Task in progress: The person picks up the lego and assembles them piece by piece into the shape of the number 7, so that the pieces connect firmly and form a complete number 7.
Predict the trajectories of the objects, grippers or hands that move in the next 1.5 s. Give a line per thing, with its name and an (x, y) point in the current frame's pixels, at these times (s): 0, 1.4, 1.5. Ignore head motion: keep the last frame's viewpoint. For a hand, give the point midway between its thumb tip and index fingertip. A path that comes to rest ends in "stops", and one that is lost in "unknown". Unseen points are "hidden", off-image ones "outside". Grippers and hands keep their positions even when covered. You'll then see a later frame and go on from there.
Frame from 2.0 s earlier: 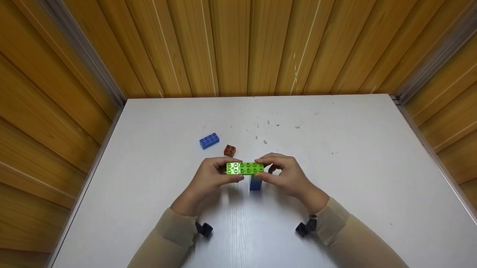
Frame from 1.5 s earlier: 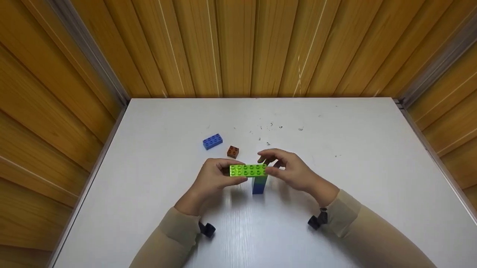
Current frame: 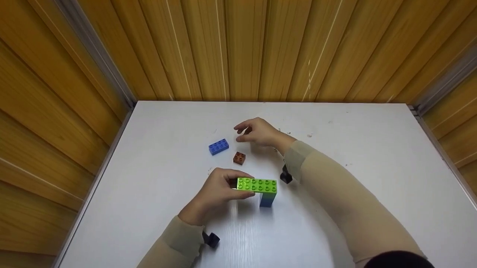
light blue 2x4 lego brick: (218, 147) (228, 139) (231, 135)

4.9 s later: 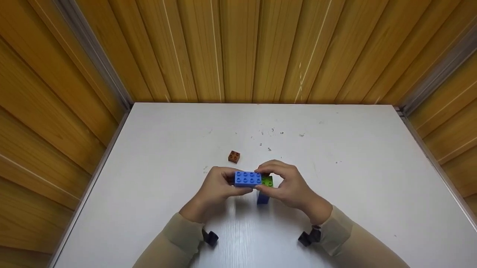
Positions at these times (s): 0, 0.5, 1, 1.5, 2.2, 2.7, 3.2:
lime plate and green-blue lego column assembly: (265, 194) (266, 193) (270, 194) (269, 194) (271, 184) stops

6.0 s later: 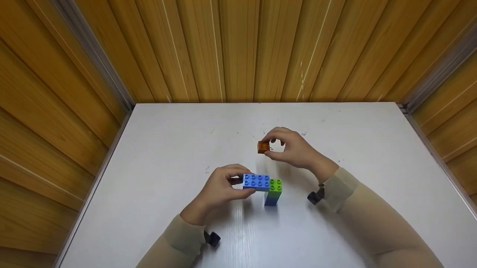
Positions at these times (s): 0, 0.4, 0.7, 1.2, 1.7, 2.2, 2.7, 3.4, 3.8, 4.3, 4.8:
lime plate and green-blue lego column assembly: (274, 191) (274, 190) (274, 191) (273, 194) (273, 195) (273, 193) (272, 193) (276, 186) (280, 182) (280, 170) (281, 162)
light blue 2x4 lego brick: (256, 182) (256, 181) (256, 180) (257, 180) (257, 181) (257, 181) (257, 180) (258, 171) (262, 166) (262, 155) (263, 148)
orange-brown 2x2 lego brick: (263, 147) (274, 157) (277, 172) (277, 180) (277, 181) (277, 180) (277, 181) (278, 172) (282, 165) (281, 155) (280, 147)
left hand: (260, 188) (259, 187) (259, 187) (260, 187) (260, 187) (261, 186) (257, 185) (253, 177) (256, 172) (257, 162) (258, 156)
right hand: (267, 151) (279, 162) (281, 176) (281, 185) (279, 188) (279, 188) (278, 186) (286, 179) (288, 172) (288, 161) (287, 152)

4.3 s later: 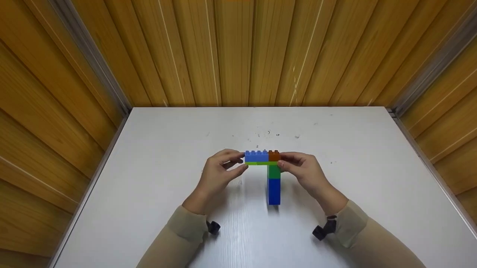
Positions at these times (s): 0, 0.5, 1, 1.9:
lime plate and green-blue lego column assembly: (274, 171) (274, 163) (278, 152) (277, 155)
light blue 2x4 lego brick: (256, 156) (257, 150) (261, 139) (263, 146)
orange-brown 2x2 lego brick: (274, 156) (274, 149) (277, 139) (276, 146)
left hand: (251, 164) (252, 157) (258, 146) (258, 152)
right hand: (281, 162) (281, 153) (284, 143) (283, 151)

